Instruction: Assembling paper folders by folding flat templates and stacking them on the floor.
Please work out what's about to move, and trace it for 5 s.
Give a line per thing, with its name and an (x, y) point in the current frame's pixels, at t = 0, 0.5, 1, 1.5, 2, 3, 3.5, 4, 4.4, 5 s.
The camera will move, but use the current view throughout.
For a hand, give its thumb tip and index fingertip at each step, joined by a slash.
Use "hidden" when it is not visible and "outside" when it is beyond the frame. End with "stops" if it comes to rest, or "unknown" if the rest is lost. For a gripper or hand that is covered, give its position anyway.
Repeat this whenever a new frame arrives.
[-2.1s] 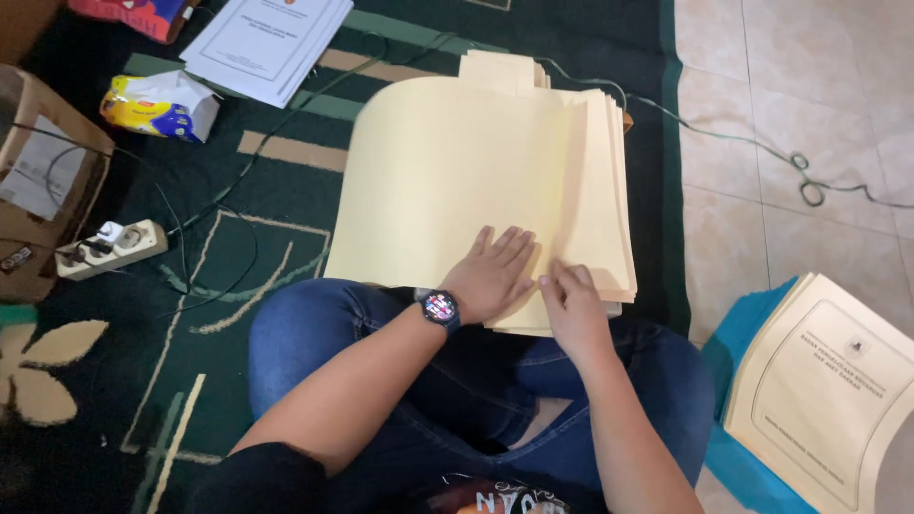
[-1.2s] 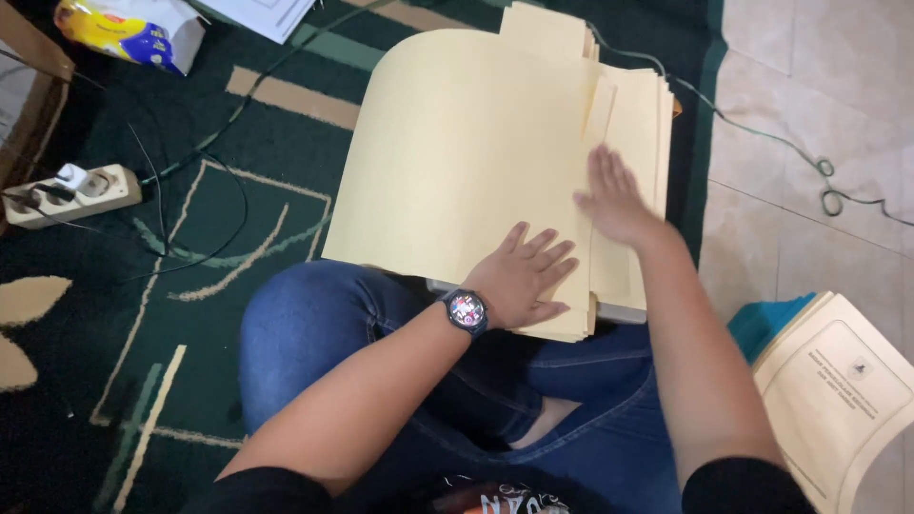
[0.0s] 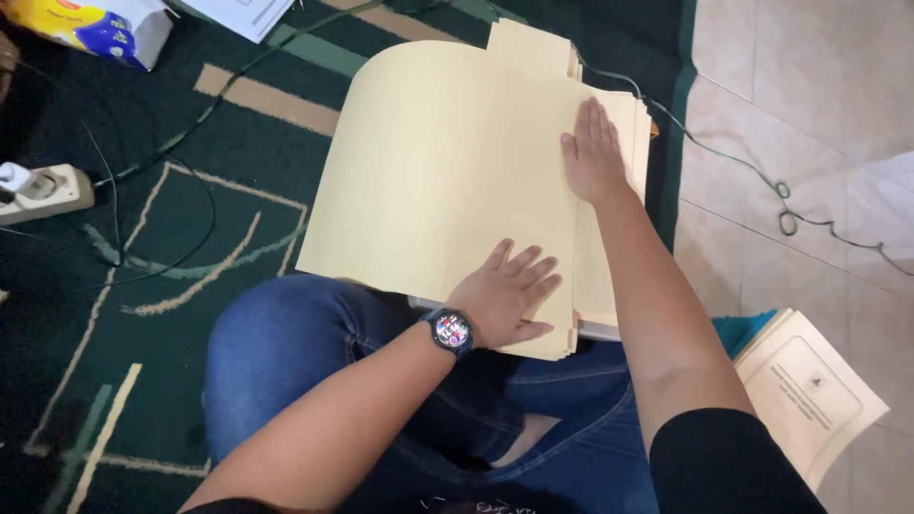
cream paper folder: (464, 178) (474, 181) (598, 246) (578, 218) (522, 240) (499, 231) (502, 234) (501, 241) (502, 222) (589, 218)
left hand: (547, 328)/(555, 276) (549, 308)/(568, 281) (585, 367)/(608, 385) (439, 180)/(439, 155) (410, 184)/(385, 149) (475, 219)/(467, 175) (475, 222)/(463, 178) (472, 222)/(469, 180) (494, 284)/(481, 214) (489, 281)/(515, 257)
right hand: (568, 134)/(584, 106) (585, 229)/(583, 204) (708, 265)/(729, 231) (678, 260)/(714, 228) (613, 245)/(637, 220) (565, 184)/(600, 162) (548, 185)/(584, 159) (562, 184)/(588, 156) (579, 259)/(606, 224) (754, 299)/(738, 256)

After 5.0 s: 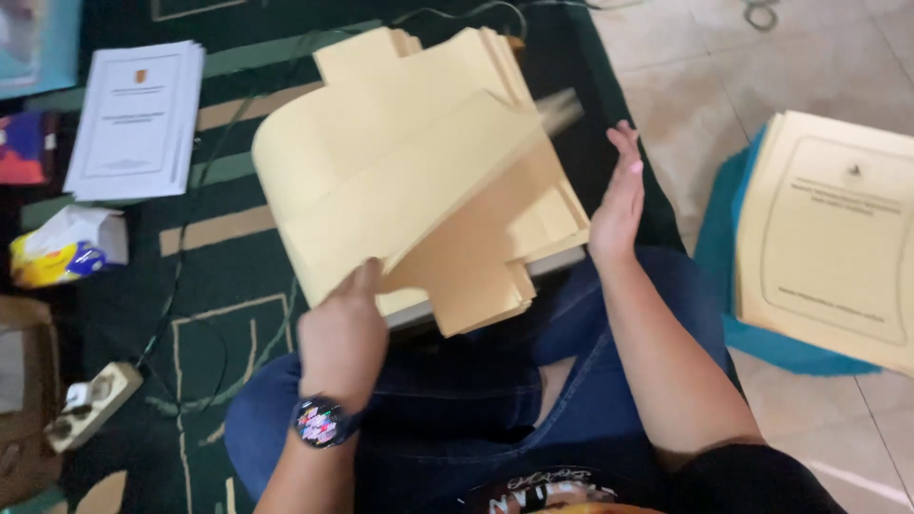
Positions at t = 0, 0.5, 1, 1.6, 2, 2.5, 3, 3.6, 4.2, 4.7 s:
cream paper folder: (421, 193) (474, 98) (859, 178) (789, 234) (782, 233) (782, 245) stops
cream paper folder: (386, 121) (386, 121) (386, 121) (386, 121) (386, 121) (386, 121) (421, 158) (434, 153) (438, 153) (434, 160)
left hand: (361, 301)/(377, 265) (430, 276)/(426, 272) (710, 253)/(710, 216) (700, 280)/(690, 251) (698, 281)/(694, 258) (543, 249)/(558, 238) (406, 267)/(423, 246) (408, 266)/(425, 249) (397, 242)/(392, 209) (448, 270)/(427, 222)
right hand: (639, 166)/(608, 131) (573, 195)/(580, 150) outside (859, 306)/(877, 294) (829, 315)/(848, 309) (701, 273)/(708, 248) (452, 321)/(429, 280) (462, 273)/(468, 260) (440, 256)/(462, 216) (453, 254)/(464, 211)

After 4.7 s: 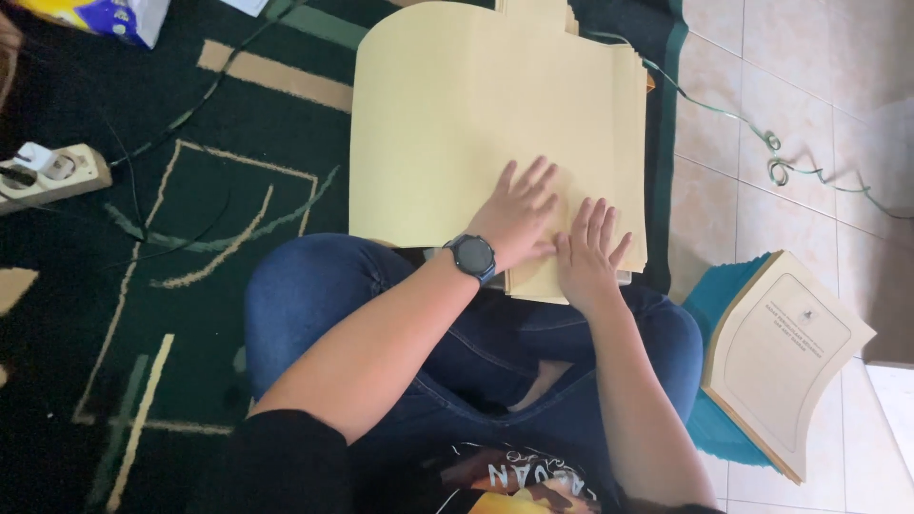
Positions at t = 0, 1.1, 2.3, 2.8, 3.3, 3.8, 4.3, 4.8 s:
cream paper folder: (497, 140) (494, 138) (484, 141) (477, 143) (591, 198) (561, 178) (524, 191) (527, 194)
left hand: (551, 247)/(553, 195) (556, 241)/(556, 208) (567, 281)/(567, 225) (556, 269)/(575, 240) (626, 265)/(672, 273) (466, 91)/(466, 93) (462, 142)/(444, 87) (487, 156)/(481, 118)
right hand: (566, 235)/(589, 204) (588, 232)/(594, 207) (572, 141)/(588, 111) (581, 202)/(581, 183) (713, 208)/(727, 183) (671, 212)/(671, 194) (609, 206)/(628, 188) (501, 168)/(508, 129)

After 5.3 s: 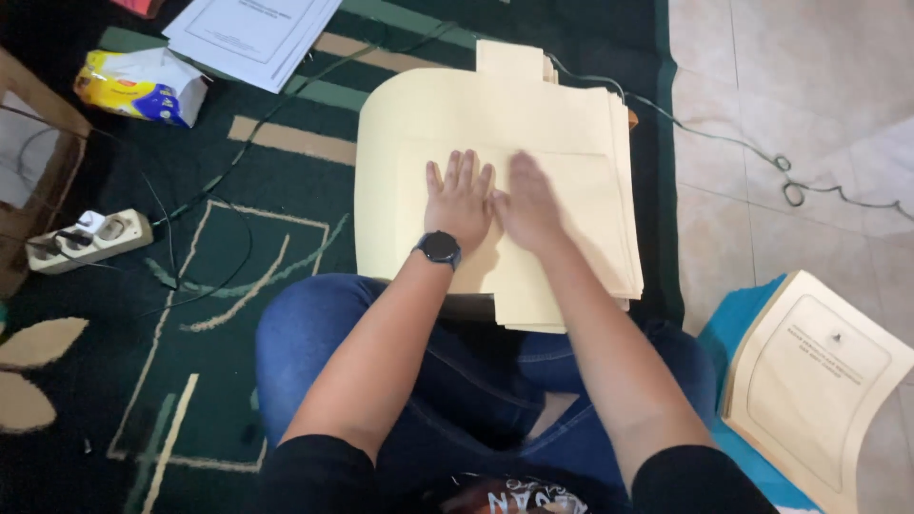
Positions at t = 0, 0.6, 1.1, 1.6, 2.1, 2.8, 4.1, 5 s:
cream paper folder: (511, 221) (514, 221) (548, 209) (713, 161) (901, 325) (840, 376) (834, 384) (834, 384)
cream paper folder: (486, 114) (486, 114) (486, 114) (486, 114) (486, 114) (486, 114) (486, 114) (500, 175)
left hand: (489, 198)/(488, 167) (500, 239)/(494, 196) (487, 254)/(499, 252) (565, 253)/(568, 254) (768, 356)/(759, 322) (744, 392)/(741, 357) (505, 319)/(518, 244) (495, 313)/(515, 225)
right hand: (496, 194)/(515, 161) (582, 253)/(603, 222) (711, 246)/(682, 212) (683, 273)/(700, 240) (905, 433)/outside (860, 471)/(887, 462) (604, 303)/(600, 272) (568, 275)/(571, 259)

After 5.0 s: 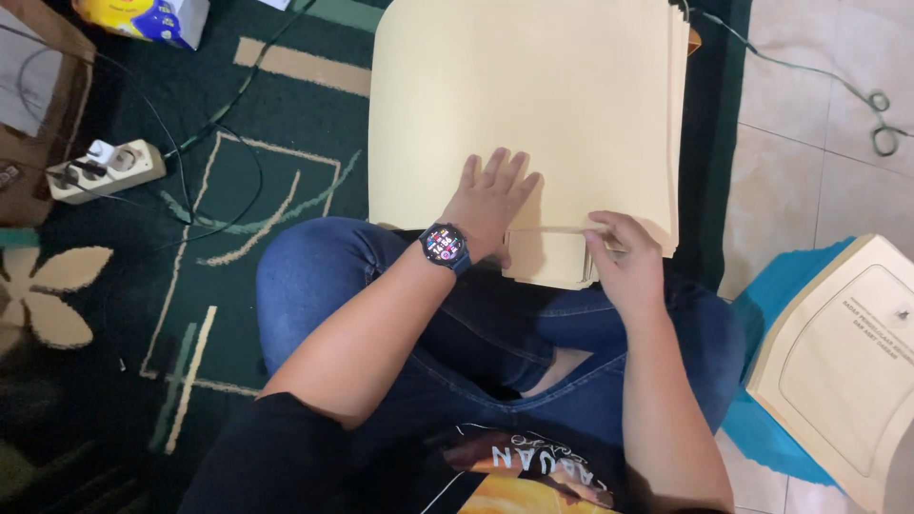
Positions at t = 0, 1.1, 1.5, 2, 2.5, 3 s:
cream paper folder: (521, 114) (519, 117) (524, 123) (520, 122) (526, 127) (508, 128)
left hand: (502, 268)/(533, 174) (534, 192)/(536, 152) (534, 196)/(538, 158) (559, 243)/(567, 218) (560, 233)/(580, 212) (545, 252)/(544, 235)
right hand: (585, 234)/(591, 215) (536, 257)/(571, 209) (532, 274)/(566, 226) (715, 230)/(696, 216) (714, 230)/(696, 211) (635, 238)/(617, 229)

